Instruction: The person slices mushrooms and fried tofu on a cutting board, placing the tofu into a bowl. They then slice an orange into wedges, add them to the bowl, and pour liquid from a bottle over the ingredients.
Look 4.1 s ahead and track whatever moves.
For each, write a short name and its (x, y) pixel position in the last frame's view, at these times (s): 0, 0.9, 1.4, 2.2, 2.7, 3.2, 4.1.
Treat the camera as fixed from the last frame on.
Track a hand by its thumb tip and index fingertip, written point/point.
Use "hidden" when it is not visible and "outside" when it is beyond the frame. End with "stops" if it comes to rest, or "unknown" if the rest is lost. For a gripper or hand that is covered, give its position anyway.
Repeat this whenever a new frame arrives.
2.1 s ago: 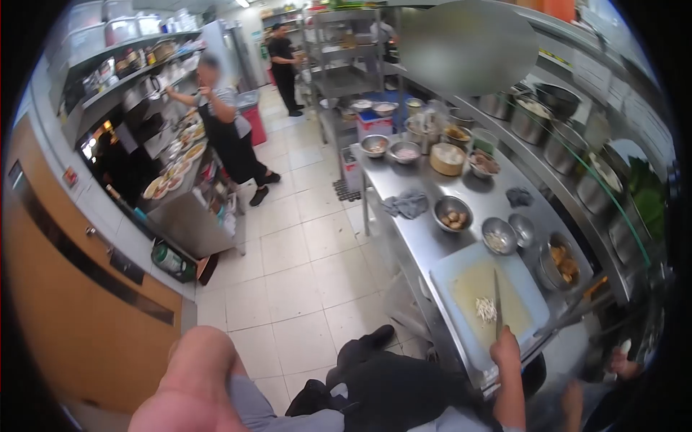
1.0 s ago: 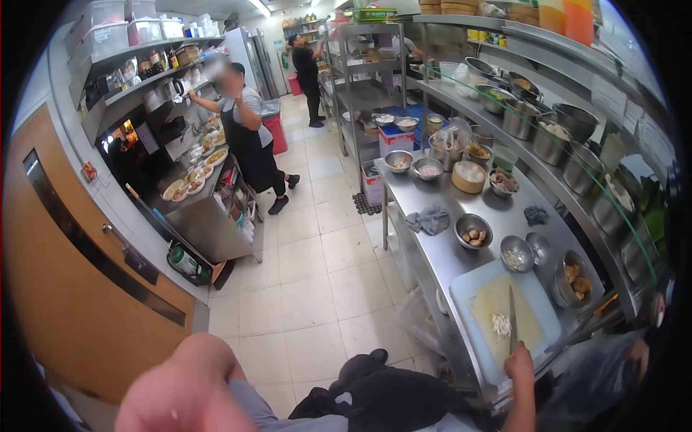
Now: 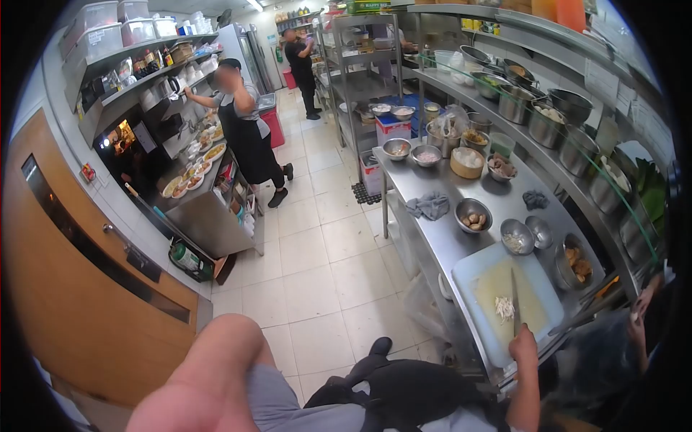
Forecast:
knife with yellow handle: (517, 309) (525, 318) (529, 323) (501, 351) (500, 345) (502, 350) (508, 374)
thin yellow cutting board: (509, 301) (509, 301) (509, 301) (509, 301) (509, 301) (509, 301) (537, 295)
right hand: (519, 340)/(523, 329) (510, 334)/(511, 331) (516, 349)/(520, 341) (482, 373)/(493, 369) (476, 365)/(487, 363) (479, 371)/(488, 370) (484, 392)/(492, 392)

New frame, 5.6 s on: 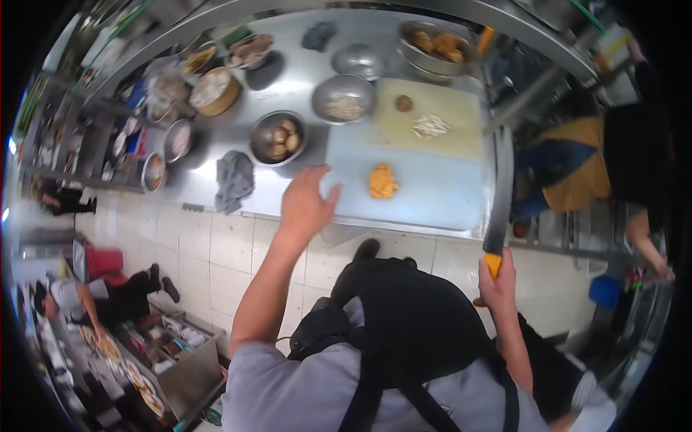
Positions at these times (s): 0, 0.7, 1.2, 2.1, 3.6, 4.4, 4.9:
knife with yellow handle: (500, 221) (461, 240) (461, 236) (458, 228) (416, 186) (458, 228) (501, 264)
gray wiping cloth: (234, 180) (242, 169) (243, 166) (236, 173) stops
white square bowl: hidden hidden hidden hidden (262, 191) (274, 175) (274, 175)
golden fried tofu piece: (383, 181) (383, 181) (383, 181) (383, 181) (380, 154) (405, 161) (355, 165)
left hand: (332, 192)/(321, 167) (253, 173)/(240, 159) (244, 171)/(238, 160) (338, 186)/(339, 188) (251, 215)/(246, 202) (404, 169)/(395, 148) (361, 175)/(358, 154)
right hand: (485, 261)/(492, 252) (458, 276)/(467, 267) (462, 271)/(469, 258) (458, 273)/(469, 264) (452, 213)/(448, 200) (468, 273)/(473, 263) (487, 284)/(492, 272)

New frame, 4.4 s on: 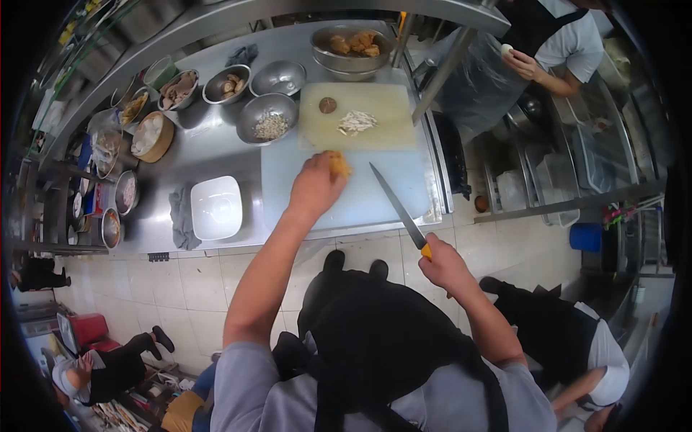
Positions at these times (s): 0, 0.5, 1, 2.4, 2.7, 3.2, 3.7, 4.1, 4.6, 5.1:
knife with yellow handle: (404, 217) (460, 240) (397, 209) (362, 199) (374, 206) (385, 218) (378, 214) (395, 208) (387, 203) (366, 202)
golden fried tofu piece: (337, 165) (287, 181) (348, 192) (358, 198) (353, 201) (345, 207) (350, 193) (355, 187) stops
left hand: (335, 173)/(323, 154) (292, 189)/(286, 169) (339, 207)/(348, 188) (349, 212)/(359, 199) (350, 212)/(354, 197) (340, 217)/(341, 203) (350, 196)/(343, 174) (169, 208)/(164, 202) (177, 219)/(176, 213) (346, 213)/(347, 194)
right hand: (426, 258)/(429, 247) (451, 264)/(453, 251) (413, 257)/(419, 247) (393, 243)/(391, 232) (405, 254)/(404, 238) (408, 262)/(411, 247) (397, 253)/(400, 235) (410, 247)/(415, 223) (405, 251)/(411, 238) (392, 247)/(393, 234)

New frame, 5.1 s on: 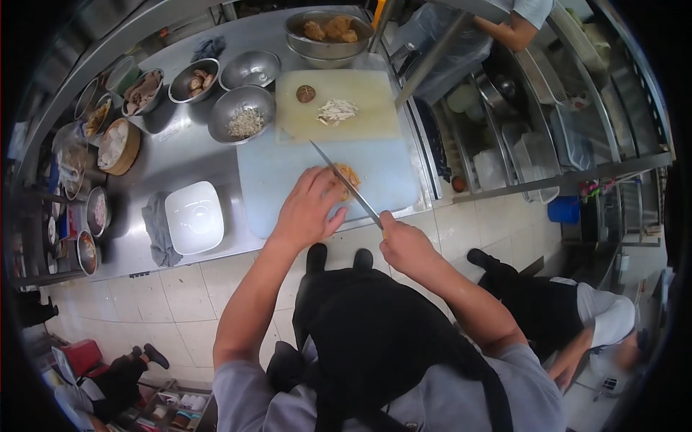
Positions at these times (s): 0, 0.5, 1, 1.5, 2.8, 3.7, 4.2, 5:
knife with yellow handle: (357, 195) (365, 203) (356, 196) (357, 203) (362, 193) (358, 198) (355, 193) (345, 213)
left hand: (339, 209)/(339, 189) (344, 198)/(343, 183) (323, 210)/(323, 193) (330, 207)/(332, 194) (145, 237)/(144, 231) (334, 196)/(330, 177) (327, 195)/(323, 176) (321, 213)/(320, 204)
right hand: (389, 240)/(388, 226) (399, 245)/(396, 232) (387, 242)/(389, 225) (394, 245)/(392, 233) (393, 231)/(392, 218) (397, 242)/(392, 224) (390, 230)/(387, 217) (390, 257)/(386, 240)

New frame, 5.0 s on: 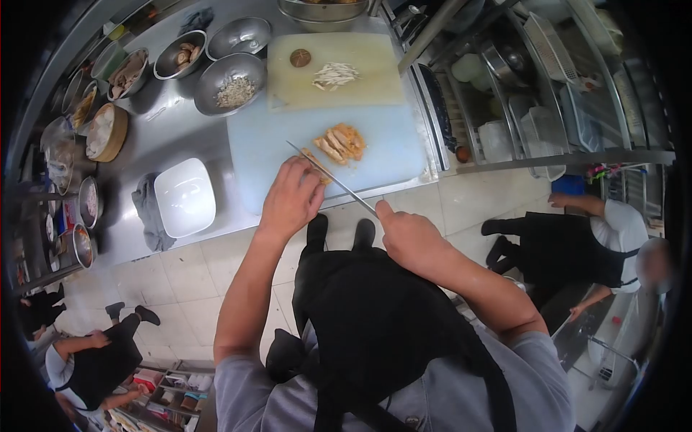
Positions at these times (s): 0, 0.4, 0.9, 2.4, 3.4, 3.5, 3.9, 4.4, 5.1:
knife with yellow handle: (344, 187) (337, 182) (385, 171) (377, 168) (389, 171) (387, 172) (343, 192) (288, 162) (324, 135)
golden fried tofu piece: (335, 147) (331, 148) (330, 153) (347, 145) (338, 138) (336, 133) (294, 136) (195, 171) (195, 171)
left hand: (318, 187)/(317, 177) (309, 190)/(306, 181) (137, 227)/(133, 224) (339, 148)/(338, 139) (357, 145)/(310, 133) (361, 137)/(318, 127) (305, 140)/(279, 130) (143, 204)/(134, 207) (167, 205)/(150, 193)
right hand: (393, 234)/(389, 216) (381, 220)/(374, 199) (423, 217)/(422, 198) (416, 215)/(412, 198) (420, 202)/(414, 188) (414, 202)/(407, 188) (357, 219)/(345, 201) (325, 191)/(314, 161) (342, 180)/(339, 147)

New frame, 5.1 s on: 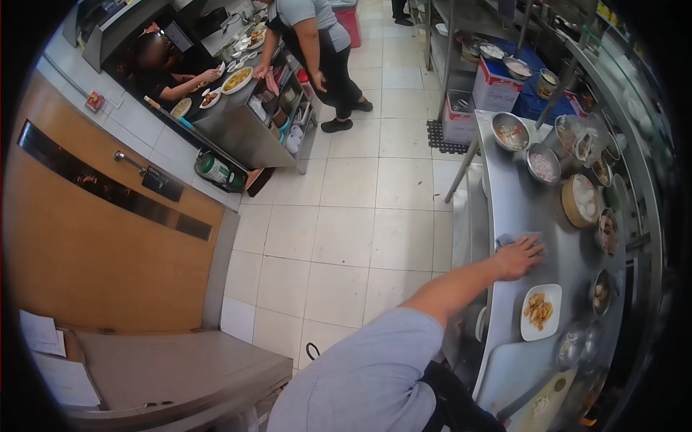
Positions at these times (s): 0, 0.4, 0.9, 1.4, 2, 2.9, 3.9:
knife with yellow handle: (519, 404) (501, 421) (497, 417) (495, 422) (507, 420) (508, 409) (512, 404)
gray wiping cloth: (521, 245) (533, 250) (529, 257) stops
left hand: (528, 272)/(542, 258) (529, 256)/(536, 251) (593, 393)/(602, 386) (587, 390)/(595, 383) (511, 398)/(522, 399) (504, 398)/(516, 397) (500, 394)/(512, 394)
right hand: (490, 411)/(506, 409) outside/(492, 430) outside outside outside outside (487, 429)/(498, 423)

